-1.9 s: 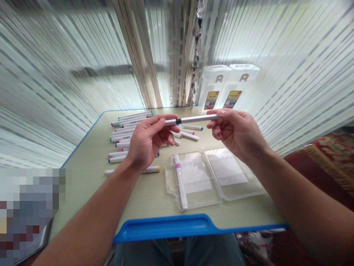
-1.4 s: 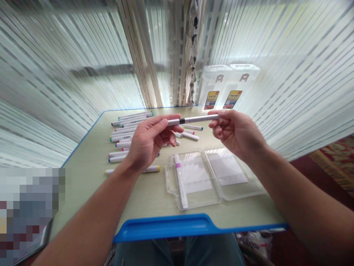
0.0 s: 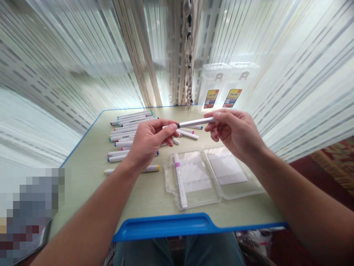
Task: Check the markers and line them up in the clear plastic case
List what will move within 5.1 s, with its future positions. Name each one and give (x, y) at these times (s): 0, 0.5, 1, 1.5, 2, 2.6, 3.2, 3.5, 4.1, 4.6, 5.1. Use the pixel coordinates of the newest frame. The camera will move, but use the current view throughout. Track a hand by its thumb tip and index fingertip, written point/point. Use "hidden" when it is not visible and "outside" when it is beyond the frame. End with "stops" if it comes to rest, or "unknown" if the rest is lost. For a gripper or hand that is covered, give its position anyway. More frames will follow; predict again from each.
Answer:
white marker with black band: (191, 123) (193, 129) (198, 133) (198, 133) (192, 130) (189, 125) (188, 122) (189, 120) (193, 117) (193, 120) (191, 129)
left hand: (180, 128)/(179, 126) (186, 132)/(184, 130) (193, 138)/(192, 135) (190, 135)/(193, 132) (178, 130)/(182, 128) (171, 125)/(175, 124) (169, 122)/(174, 124) (169, 121)/(174, 122) (173, 123)/(180, 115) (173, 123)/(179, 116) (181, 128)/(180, 126)
right hand: (212, 115)/(206, 119) (195, 130)/(195, 128) (190, 136)/(196, 136) (190, 135)/(196, 135) (194, 131)/(196, 132) (199, 123)/(194, 123) (207, 116)/(199, 116) (211, 113)/(201, 115) (213, 112)/(206, 113) (207, 117)/(205, 119) (195, 130)/(194, 132)

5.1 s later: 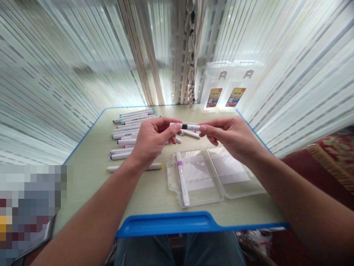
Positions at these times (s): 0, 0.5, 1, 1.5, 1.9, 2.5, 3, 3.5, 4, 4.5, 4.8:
white marker with black band: (194, 128) (201, 136) (199, 136) (195, 135) (192, 131) (186, 125) (183, 122) (183, 123) (192, 139) (189, 132) (194, 136)
left hand: (184, 127)/(183, 124) (196, 135)/(194, 137) (198, 136)/(199, 138) (188, 127)/(191, 130) (179, 120)/(182, 125) (167, 114)/(172, 118) (164, 113)/(168, 116) (166, 113)/(168, 117) (187, 125)/(179, 117) (200, 142)/(192, 134) (203, 147)/(198, 138)
right hand: (198, 129)/(197, 130) (190, 142)/(192, 141) (190, 141)/(197, 145) (192, 136)/(197, 143) (193, 136)/(196, 140) (199, 129)/(197, 131) (206, 126)/(199, 124) (206, 132)/(198, 125) (195, 146)/(188, 138) (192, 153)/(189, 143) (193, 150)/(190, 141)

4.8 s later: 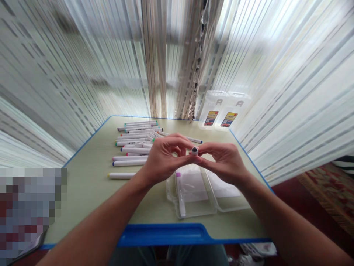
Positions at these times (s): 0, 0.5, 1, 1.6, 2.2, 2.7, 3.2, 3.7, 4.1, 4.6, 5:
white marker with black band: (195, 151) (198, 160) (190, 148) (203, 147) (200, 164) (201, 164) (201, 165) (201, 159) (204, 139) (195, 170) (192, 180)
left hand: (202, 161)/(198, 153) (205, 171)/(205, 158) (197, 151)/(193, 145) (192, 155)/(194, 149) (196, 158)/(200, 159) (196, 159)/(200, 160) (196, 159)/(199, 162) (195, 159)/(197, 160) (191, 147)/(190, 143) (196, 149)/(192, 143) (192, 149)/(192, 144)
right hand: (193, 163)/(191, 155) (193, 160)/(190, 153) (191, 161)/(189, 157) (201, 154)/(201, 143) (196, 166)/(192, 160) (196, 166)/(193, 162) (196, 167)/(194, 161) (197, 165)/(195, 156) (211, 139)/(211, 136) (189, 164)/(186, 154) (184, 171)/(184, 154)

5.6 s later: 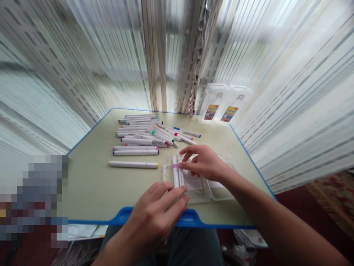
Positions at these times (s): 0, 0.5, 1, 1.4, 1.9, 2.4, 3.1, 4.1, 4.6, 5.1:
white marker with red band: (183, 138) (183, 138) (183, 138) (183, 138) (181, 137) (187, 125) (183, 132) (199, 130) stops
left hand: (184, 204)/(189, 197) (184, 207)/(189, 200) (185, 209)/(192, 201) (181, 160)/(185, 160) (169, 124)/(170, 128) (178, 126)/(178, 128) (191, 134)/(186, 134) (188, 142)/(193, 128) (188, 139)/(194, 131) (185, 131)/(192, 129)
right hand: (178, 167)/(179, 157) (179, 171)/(177, 160) (179, 166)/(178, 158) (197, 144)/(197, 143) (193, 145)/(192, 145) (195, 137)/(196, 146) (186, 152)/(186, 149) (212, 123)/(210, 125) (213, 123)/(211, 126) (214, 123)/(213, 126)

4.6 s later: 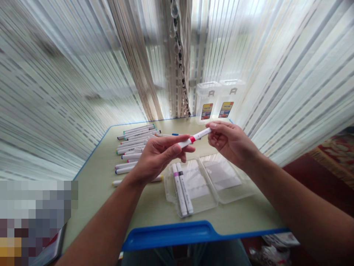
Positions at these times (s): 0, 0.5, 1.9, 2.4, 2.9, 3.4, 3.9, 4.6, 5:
white marker with red band: (196, 137) (196, 136) (190, 138) (190, 144) (195, 152) (187, 147) (182, 143) (182, 140) (187, 135)
left hand: (184, 148)/(189, 138) (179, 140)/(187, 136) (182, 140)/(181, 139) (190, 149)/(186, 144) (194, 149)/(195, 151) (185, 139)/(187, 145) (175, 134)/(177, 139) (173, 132)/(175, 136) (177, 135)/(178, 134)
right hand: (208, 125)/(208, 128) (209, 124)/(209, 128) (206, 130)/(205, 131) (195, 145)/(197, 140) (191, 155)/(196, 150) (193, 149)/(194, 145) (200, 142)/(197, 138) (202, 146)/(199, 134) (207, 133)/(205, 128)

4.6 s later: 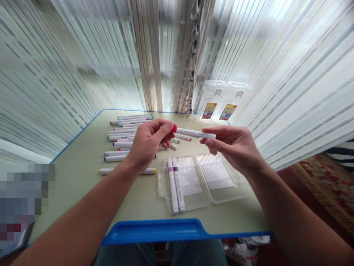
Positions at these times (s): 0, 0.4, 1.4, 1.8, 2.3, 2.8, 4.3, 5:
white marker with red band: (189, 132) (195, 129) (196, 132) (196, 143) (201, 146) (197, 137) (201, 130) (203, 133)
left hand: (176, 124)/(176, 129) (180, 128)/(180, 128) (186, 137)/(185, 135) (193, 148)/(189, 143) (193, 147)/(197, 145) (185, 136)/(189, 135) (182, 134)/(191, 128) (190, 148)/(196, 133)
right hand: (204, 143)/(202, 131) (211, 131)/(210, 126) (209, 132)/(210, 131) (194, 148)/(199, 144) (192, 150)/(195, 149) (203, 138)/(200, 134) (223, 125)/(214, 124) (222, 126)/(216, 126)

